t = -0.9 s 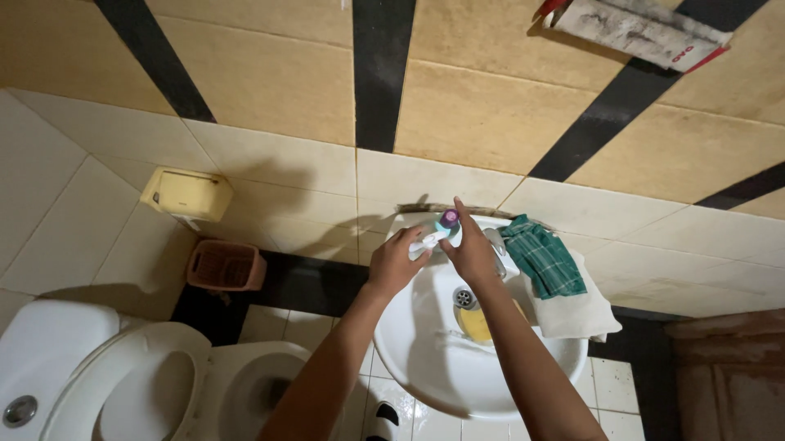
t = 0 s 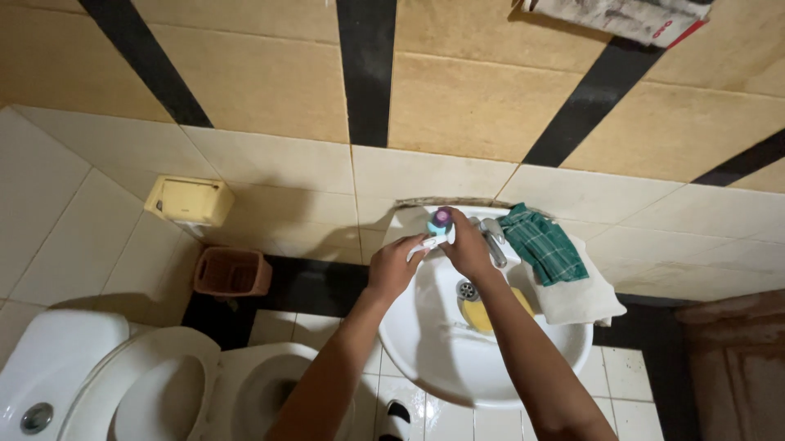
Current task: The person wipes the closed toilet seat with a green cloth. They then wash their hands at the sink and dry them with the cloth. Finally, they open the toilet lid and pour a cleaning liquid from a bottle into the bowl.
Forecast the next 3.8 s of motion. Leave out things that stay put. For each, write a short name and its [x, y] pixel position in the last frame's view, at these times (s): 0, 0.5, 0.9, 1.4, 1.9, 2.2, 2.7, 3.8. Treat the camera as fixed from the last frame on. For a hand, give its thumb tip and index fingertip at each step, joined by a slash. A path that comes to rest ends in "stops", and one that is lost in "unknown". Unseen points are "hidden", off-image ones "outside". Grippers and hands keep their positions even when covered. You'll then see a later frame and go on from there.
clear pump bottle with white nozzle: [422, 246] [434, 288] [441, 293] [447, 289] [435, 288] stops
light blue bottle with purple cap: [439, 222] [469, 279] stops
small white soap-like piece: hidden hidden hidden hidden [484, 338] [464, 339] [458, 339] outside
left hand: [428, 251]/[425, 234] [432, 288]/[432, 274] [441, 295]/[437, 280] [451, 299]/[451, 273] [468, 348]/[473, 335] [455, 348]/[458, 329] [450, 351]/[451, 328] outside
right hand: [438, 242]/[447, 205] [457, 288]/[475, 268] [456, 294]/[471, 270] [497, 302]/[510, 284] [488, 342]/[492, 328] [470, 353]/[471, 330] [462, 349]/[463, 330] outside

